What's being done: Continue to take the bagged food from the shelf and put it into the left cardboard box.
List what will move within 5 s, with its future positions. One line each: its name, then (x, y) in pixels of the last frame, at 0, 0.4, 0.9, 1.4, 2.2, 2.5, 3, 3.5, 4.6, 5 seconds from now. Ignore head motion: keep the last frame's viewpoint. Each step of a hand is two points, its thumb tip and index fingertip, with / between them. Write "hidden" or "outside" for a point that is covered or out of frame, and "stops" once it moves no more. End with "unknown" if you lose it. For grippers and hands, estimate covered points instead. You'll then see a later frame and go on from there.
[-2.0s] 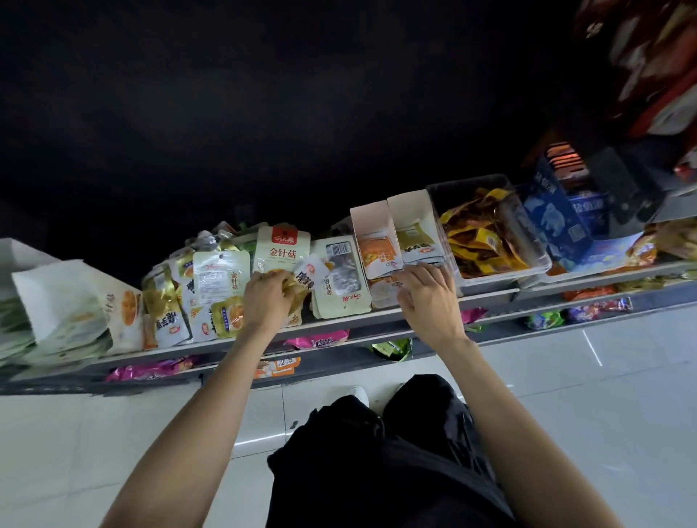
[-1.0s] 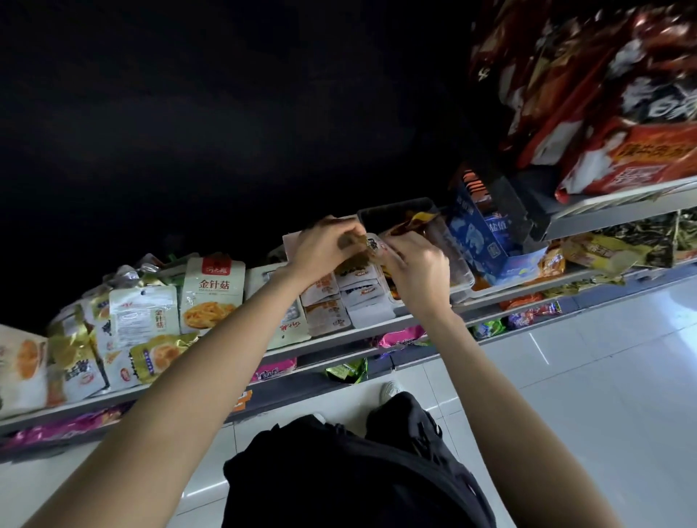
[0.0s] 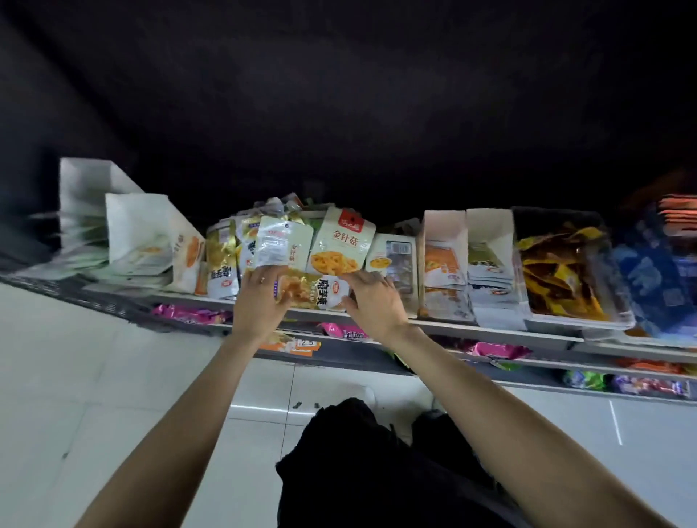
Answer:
gold and white konjac snack packet: (311, 290) (309, 290) (400, 279) (494, 244) (480, 255) (480, 255) (480, 255) hidden hidden hidden
gold and white konjac snack packet: hidden hidden (270, 288) (270, 288) (288, 288) (281, 287) (324, 267) (420, 253) (490, 254) (484, 253)
left hand: (290, 292)/(285, 270) (302, 289)/(306, 264) (354, 266)/(357, 253) (428, 264)/(419, 237) (294, 285)/(284, 262) (275, 293)/(265, 264) (273, 271)/(258, 268) (407, 268)/(408, 241) (409, 265)/(404, 246) (359, 286)/(353, 278)
right hand: (345, 293)/(339, 271) (327, 283)/(324, 278) (424, 274)/(442, 288) (518, 259)/(511, 251) (338, 281)/(334, 273) (305, 284)/(316, 268) (343, 273)/(351, 265) (443, 276)/(475, 227) (484, 261)/(477, 247) (381, 307)/(388, 269)

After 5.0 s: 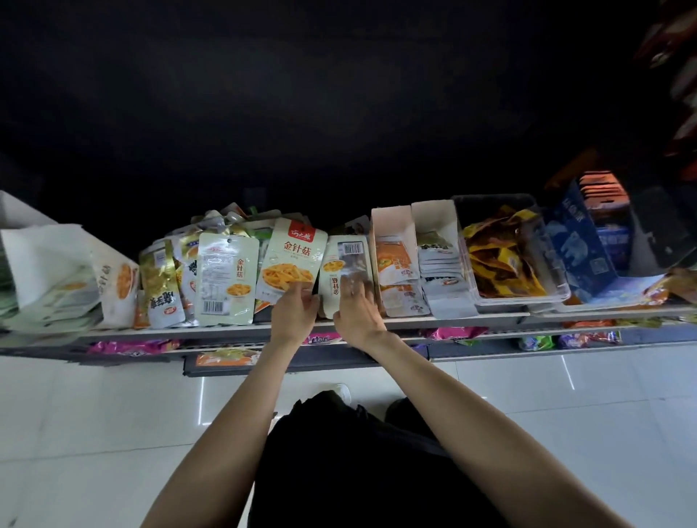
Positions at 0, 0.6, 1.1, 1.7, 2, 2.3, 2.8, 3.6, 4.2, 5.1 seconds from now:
pale green enoki mushroom pouch: (346, 272) (337, 268) (333, 293) (147, 311) (5, 270) (68, 302) (62, 296) (62, 296) (62, 296) hidden
pale green enoki mushroom pouch: (227, 279) (227, 279) (227, 279) (227, 279) (227, 279) (227, 279) (227, 279) (187, 251) (24, 241) (55, 300)
left hand: (317, 294)/(310, 286) (325, 272)/(323, 265) (279, 294)/(272, 282) (10, 376)/outside (28, 350)/(24, 316) (20, 349)/(40, 326) (94, 313)/(99, 290) (164, 288)/(167, 279) (60, 339)/(68, 309) (116, 319)/(109, 306)
right hand: (342, 312)/(344, 272) (339, 299)/(343, 275) (370, 290)/(368, 275) (166, 319)/(174, 293) (49, 271)/(34, 258) (64, 295)/(55, 283) (193, 306)/(186, 292) (182, 254)/(210, 246) (61, 252)/(58, 237) (220, 298)/(219, 286)

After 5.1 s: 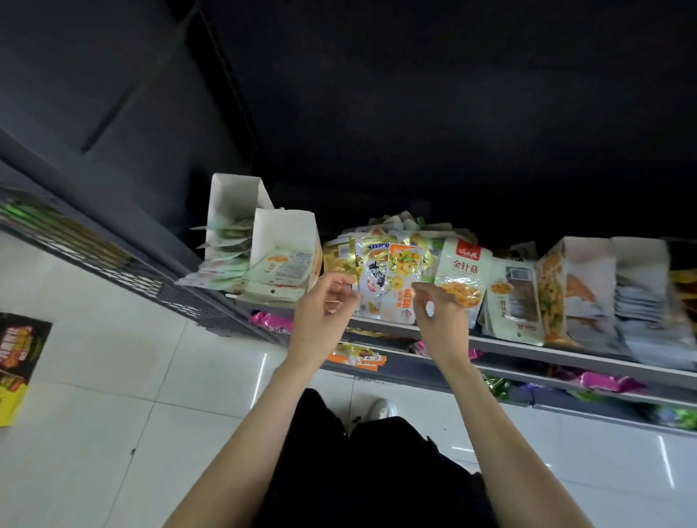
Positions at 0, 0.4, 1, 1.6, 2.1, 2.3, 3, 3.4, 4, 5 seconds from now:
pale green enoki mushroom pouch: (463, 280) (460, 278) (410, 280) (284, 235) (283, 262) (282, 267) (286, 266) (286, 266) (286, 266) hidden
pale green enoki mushroom pouch: (514, 302) (514, 302) (514, 302) (514, 302) (514, 302) (514, 302) (514, 302) (521, 295) (428, 324) (277, 256)
left hand: (358, 297)/(358, 284) (448, 303)/(436, 287) (374, 288)/(379, 268) (277, 314)/(282, 299) (278, 312)/(286, 303) (283, 308)/(285, 301) (457, 324)/(451, 296) (466, 311)/(464, 285) (429, 311)/(426, 297) (268, 296)/(270, 294)
right hand: (417, 296)/(413, 284) (454, 304)/(479, 283) (436, 284)/(462, 256) (314, 236)/(306, 226) (309, 270)/(306, 268) (281, 280)/(289, 276) (484, 325)/(507, 298) (510, 320)/(521, 324) (456, 305)/(458, 283) (293, 263)/(269, 255)

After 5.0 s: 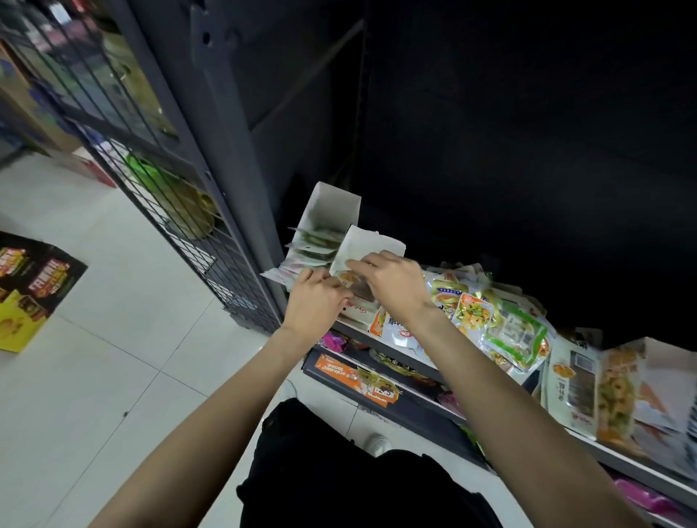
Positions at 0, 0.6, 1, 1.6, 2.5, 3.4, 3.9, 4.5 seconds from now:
pale green enoki mushroom pouch: (359, 274) (356, 291) (363, 292) (363, 292) (363, 292) (363, 292) (363, 292) hidden
pale green enoki mushroom pouch: (573, 386) (573, 386) (573, 386) (570, 383) (607, 388) (371, 255) (360, 256) (366, 269)
left hand: (339, 310)/(343, 309) (334, 301)/(342, 299) (491, 354)/(489, 347) (515, 386)/(519, 360) (579, 370)/(584, 334) (345, 287)/(350, 274) (341, 281)/(348, 276) (475, 335)/(470, 335)
right hand: (373, 285)/(354, 272) (362, 290)/(355, 277) (523, 384)/(512, 369) (563, 447)/(550, 421) (650, 396)/(653, 387) (409, 266)/(387, 245) (390, 284)/(379, 278) (513, 354)/(507, 340)

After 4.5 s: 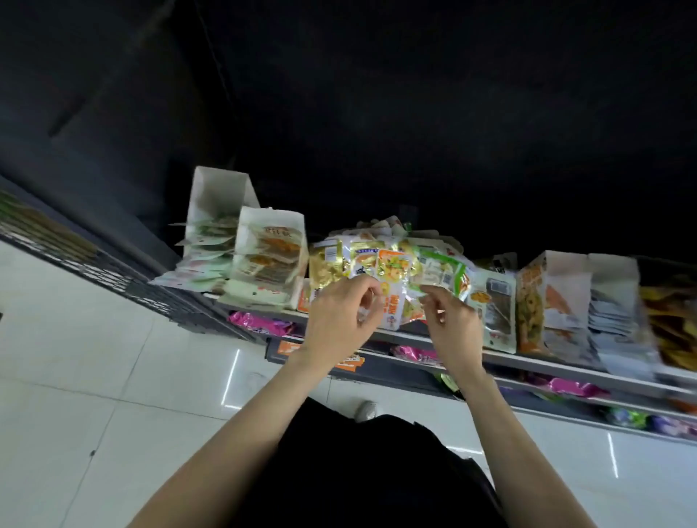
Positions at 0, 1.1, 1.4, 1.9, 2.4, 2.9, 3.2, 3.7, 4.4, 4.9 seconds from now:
pale green enoki mushroom pouch: (492, 309) (504, 324) (426, 303) (272, 235) (262, 234) (272, 239) stops
gold and white konjac snack packet: hidden hidden (494, 306) (494, 306) (494, 306) (494, 306) (494, 306) (492, 302) (513, 299) (521, 322)
left hand: (379, 292)/(377, 293) (486, 312)/(496, 295) (409, 288)/(410, 276) (262, 236)/(254, 228) (239, 239)/(238, 235) (322, 255)/(321, 258) (422, 318)/(428, 298) (427, 309)/(438, 280) (442, 304)/(446, 272) (502, 324)/(497, 313)
right hand: (429, 299)/(422, 287) (541, 294)/(536, 279) (447, 297)/(460, 283) (311, 238)/(294, 227) (301, 246)/(287, 239) (359, 261)/(358, 250) (483, 332)/(484, 319) (468, 332)/(492, 308) (517, 321)/(535, 307) (540, 324)/(547, 323)

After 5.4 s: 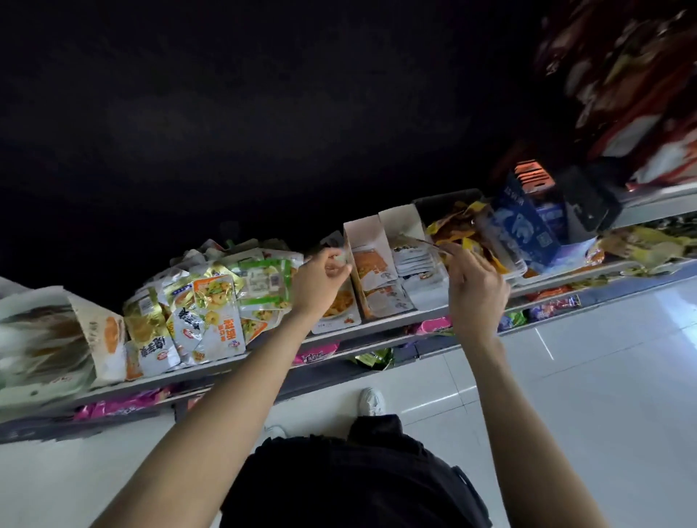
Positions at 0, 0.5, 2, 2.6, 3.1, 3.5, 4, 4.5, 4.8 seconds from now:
orange and white snack packet: (220, 316) (220, 316) (230, 307) (386, 244) (378, 260) stops
gold and white konjac snack packet: (186, 316) (186, 316) (186, 316) (186, 316) (186, 316) (186, 316) (186, 316) (227, 293) (255, 285)
left hand: (351, 263)/(343, 252) (371, 272)/(355, 249) (223, 322)/(220, 325) (340, 281)/(327, 268) (358, 280)/(357, 247) (324, 284)/(322, 265) (205, 333)/(183, 308) (213, 300)/(205, 290) (259, 287)/(251, 271)
right hand: (458, 254)/(445, 250) (420, 252)/(412, 245) (247, 321)/(255, 285) (397, 266)/(394, 247) (392, 289)/(381, 279) (393, 295)/(375, 289) (261, 323)/(240, 294) (254, 303)/(248, 276) (271, 296)/(278, 279)

